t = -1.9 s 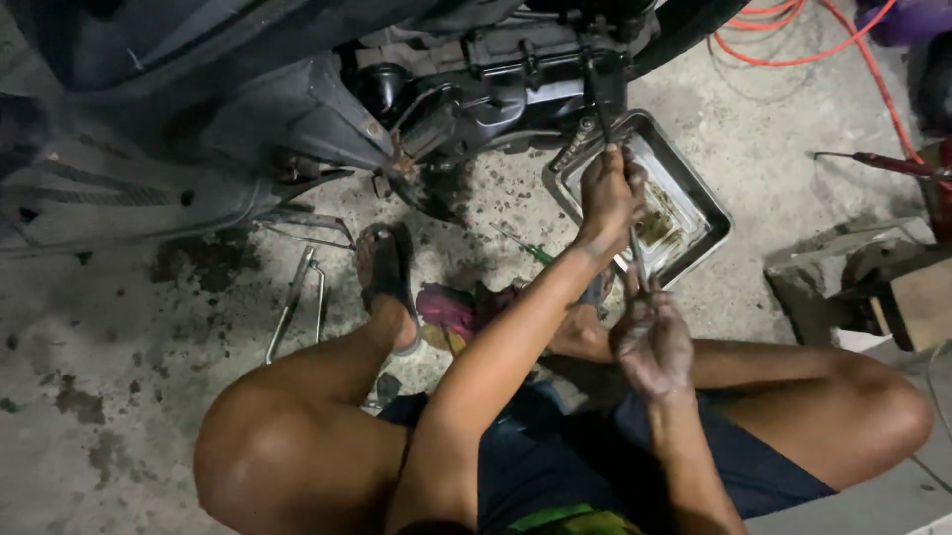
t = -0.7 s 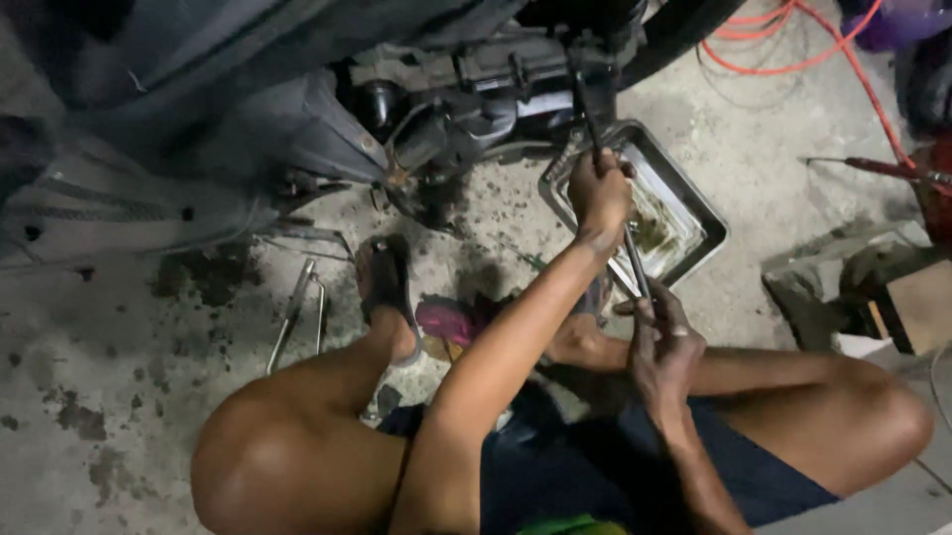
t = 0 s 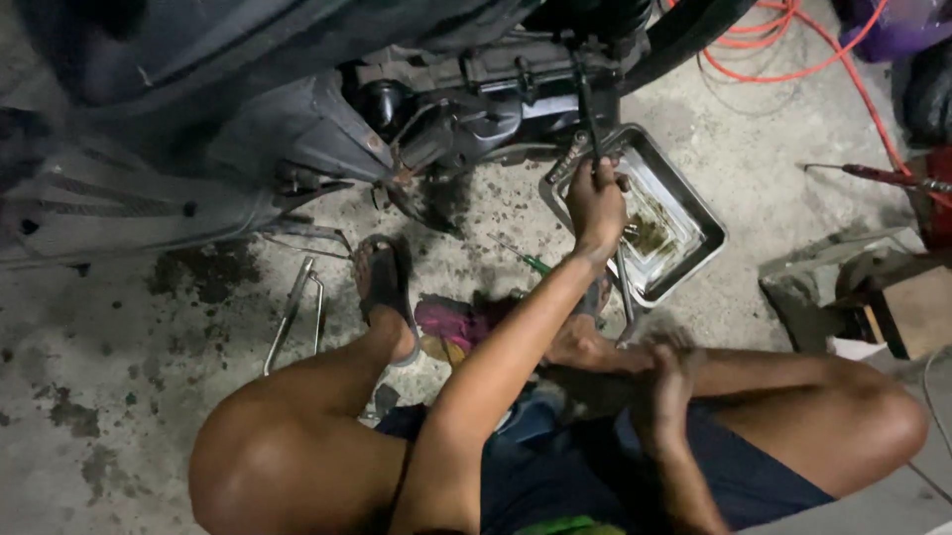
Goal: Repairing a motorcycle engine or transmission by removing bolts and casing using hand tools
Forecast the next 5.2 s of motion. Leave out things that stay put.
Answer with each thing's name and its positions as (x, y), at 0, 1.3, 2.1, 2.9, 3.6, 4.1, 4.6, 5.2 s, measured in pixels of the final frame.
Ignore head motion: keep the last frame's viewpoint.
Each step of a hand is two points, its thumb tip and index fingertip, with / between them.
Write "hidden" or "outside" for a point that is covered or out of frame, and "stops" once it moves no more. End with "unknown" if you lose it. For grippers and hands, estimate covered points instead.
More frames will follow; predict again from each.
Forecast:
metal T-handle socket wrench: (607, 201) (675, 107) (680, 234) (521, 274) (515, 276) (512, 266) stops
left hand: (600, 163)/(613, 167) (447, 153)/(477, 137) (466, 182)/(469, 174) (481, 169)/(502, 163) (488, 177)/(495, 169) (489, 173)/(504, 172) stops
right hand: (658, 348)/(668, 335) (593, 152)/(621, 151) (644, 310)/(630, 307) (547, 357)/(539, 367) (533, 354)/(536, 349) (541, 361)/(537, 360) (545, 331)/(544, 334) (536, 216)/(531, 220)

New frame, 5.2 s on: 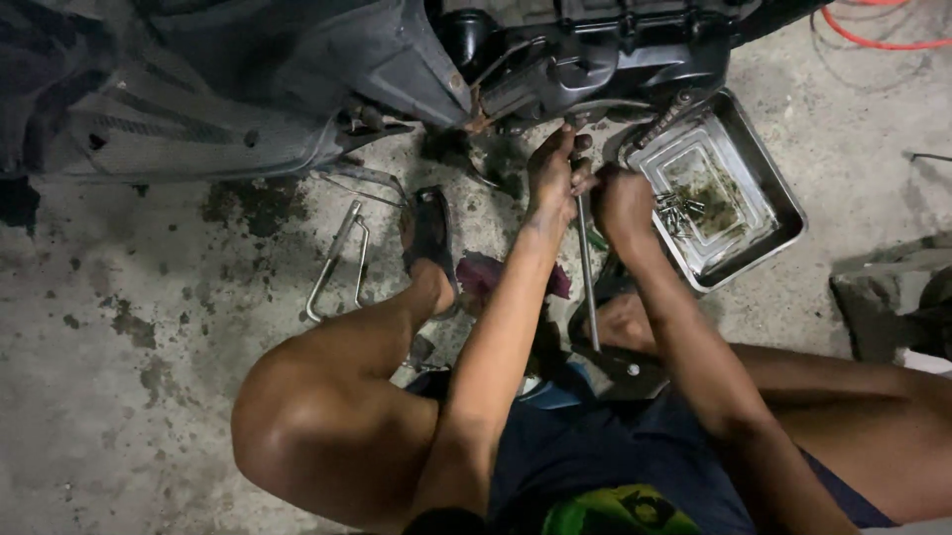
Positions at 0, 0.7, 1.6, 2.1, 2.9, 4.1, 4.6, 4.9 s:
right hand: (609, 184)/(604, 187) (598, 210)/(598, 225) (606, 317)/(588, 311) (629, 382)/(651, 350) (607, 305)/(601, 312) (605, 313)/(589, 323) (592, 371)/(626, 333) (586, 319)/(578, 321)

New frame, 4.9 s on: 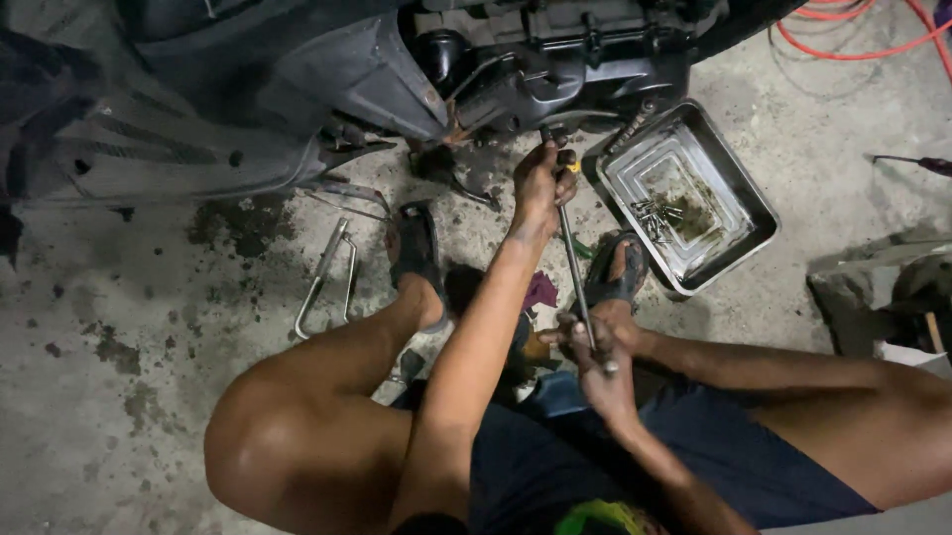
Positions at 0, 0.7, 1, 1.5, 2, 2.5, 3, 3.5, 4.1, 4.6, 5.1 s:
metal T-handle socket wrench: (567, 238) (585, 234) (580, 238) (566, 239) (553, 239) (554, 237) (560, 241) (556, 235) (548, 247) (550, 270) (522, 246)
left hand: (550, 140)/(564, 140) (565, 174)/(585, 174) (548, 173)/(575, 186) (547, 178)/(566, 200) (553, 169)/(570, 160) (568, 170)/(567, 167) (564, 167)/(556, 170) (554, 162)/(557, 160) (566, 169)/(559, 170) (539, 129)/(527, 155) (533, 130)/(519, 126)
right hand: (570, 321)/(563, 323) (606, 303)/(573, 304) (607, 315)/(574, 313) (564, 305)/(580, 301) (549, 279)/(546, 303) (547, 221)/(547, 230) (555, 196)/(545, 223) (560, 196)/(558, 220) (561, 205)/(560, 232) (554, 234)/(553, 263) (515, 256)/(521, 252)

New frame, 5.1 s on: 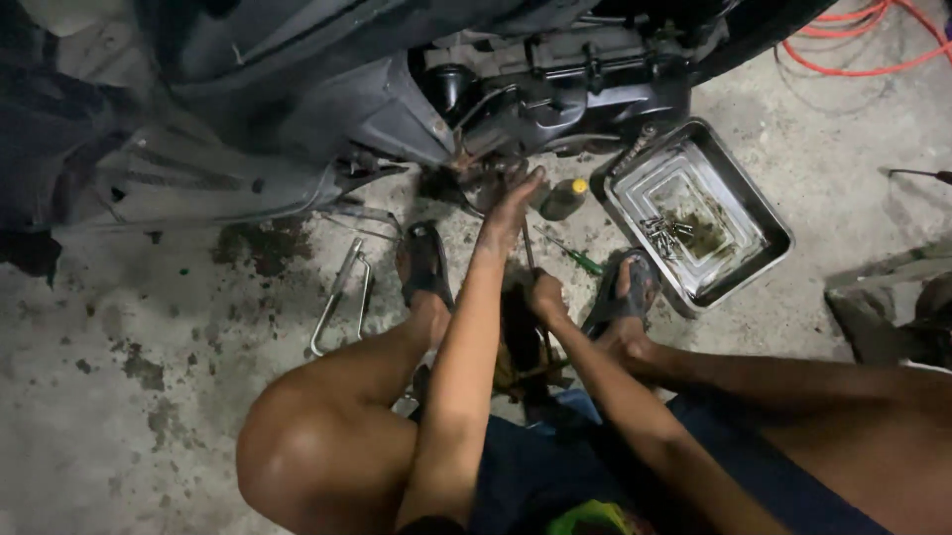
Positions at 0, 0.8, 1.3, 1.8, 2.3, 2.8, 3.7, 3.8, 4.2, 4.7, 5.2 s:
metal T-handle socket wrench: (533, 275) (543, 285) (551, 294) stops
small steel bolt: hidden hidden hidden hidden hidden hidden (748, 181) (762, 144) (708, 97) (702, 98) (700, 87)
left hand: (541, 166)/(527, 160) (513, 180)/(527, 171) (499, 182)/(510, 168) (597, 220)/(569, 198) (633, 228)/(621, 168) (654, 242)/(651, 174) (690, 246)/(673, 182) (690, 245)/(675, 179) (688, 248)/(662, 199) (680, 251)/(660, 197) (679, 243)/(656, 192)
right hand: (525, 284)/(531, 279) (722, 91)/(700, 88) (719, 102)/(728, 91) unknown

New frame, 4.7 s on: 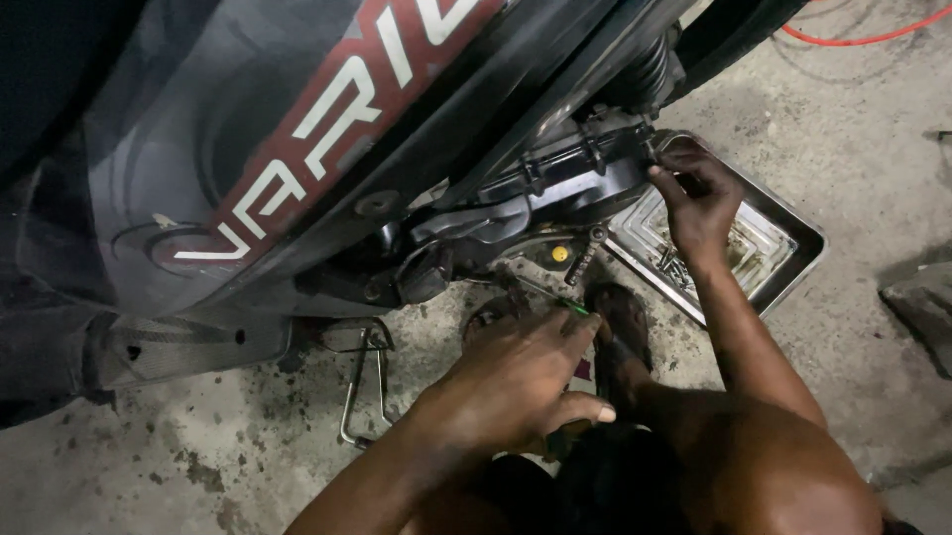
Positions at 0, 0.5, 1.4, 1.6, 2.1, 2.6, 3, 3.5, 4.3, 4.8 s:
left hand: (613, 410)/(598, 320) (610, 401)/(595, 311) (624, 399)/(607, 319) (627, 402)/(608, 314) (630, 396)/(617, 303) (661, 257)/(658, 194) (631, 164)/(636, 132) (645, 189)/(599, 103) (574, 191)/(599, 105) (570, 332)/(569, 326)
right hand: (650, 169)/(662, 163) (648, 149)/(662, 153) (646, 149)/(654, 157) (653, 146)/(655, 161) (650, 143)/(655, 155) (651, 150)/(660, 149) (659, 147)/(664, 161) (656, 150)/(666, 160) (658, 151)/(662, 158) (648, 154)/(665, 160)

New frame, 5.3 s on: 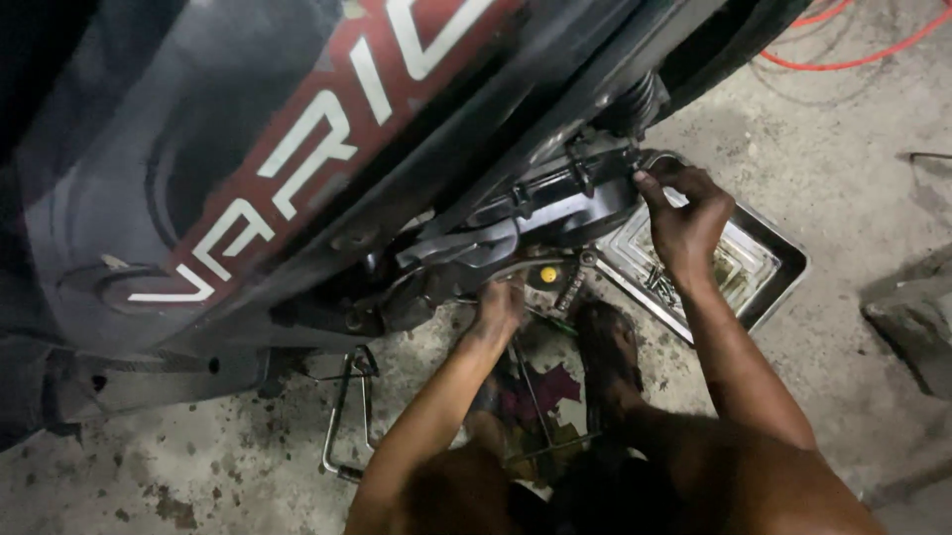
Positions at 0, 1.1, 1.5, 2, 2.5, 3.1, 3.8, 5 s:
left hand: (518, 253)/(503, 245) (542, 146)/(538, 132) (548, 161)/(545, 154) (552, 144)/(544, 140) (543, 155)/(541, 144) (543, 151)/(543, 136) (594, 204)/(585, 170) (589, 204)/(578, 175)

